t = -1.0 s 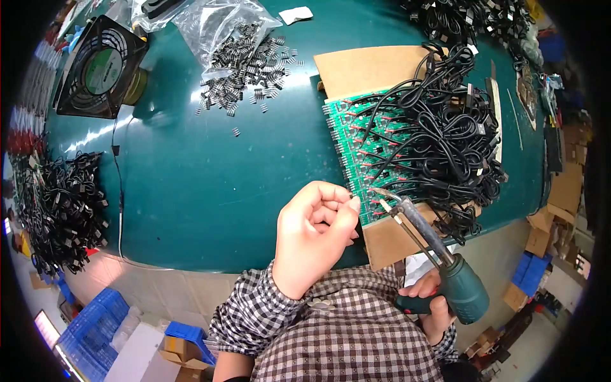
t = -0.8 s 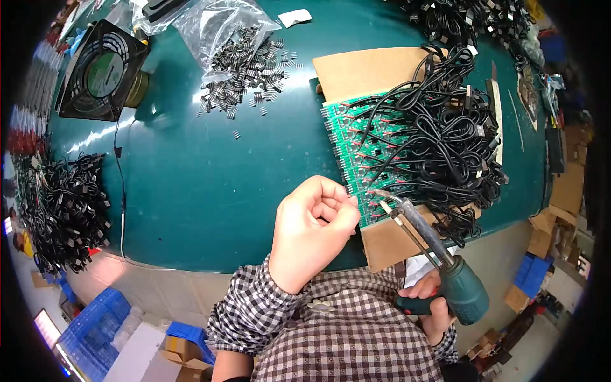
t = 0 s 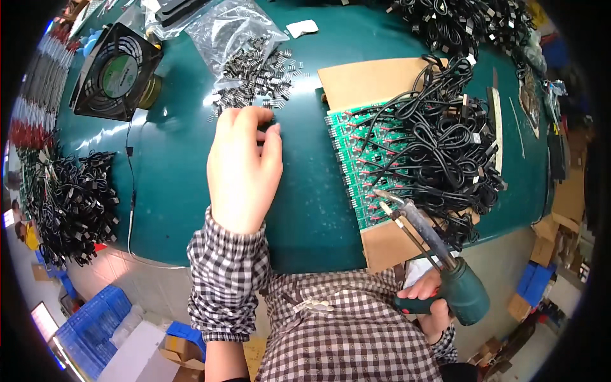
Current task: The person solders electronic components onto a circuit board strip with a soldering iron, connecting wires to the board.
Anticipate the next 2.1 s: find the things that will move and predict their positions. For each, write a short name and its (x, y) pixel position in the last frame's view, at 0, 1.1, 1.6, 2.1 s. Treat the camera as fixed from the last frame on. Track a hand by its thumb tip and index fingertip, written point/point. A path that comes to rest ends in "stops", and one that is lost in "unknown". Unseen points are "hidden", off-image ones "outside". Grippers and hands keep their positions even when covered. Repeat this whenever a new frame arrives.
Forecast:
green soldering gun: (450, 268) (438, 275) (437, 274) (442, 276)
left hand: (272, 130)/(267, 115) (353, 212)/(352, 208) unknown
right hand: (440, 305)/(424, 294) (425, 307)/(417, 292) (424, 305)/(418, 284) (427, 309)/(417, 296)

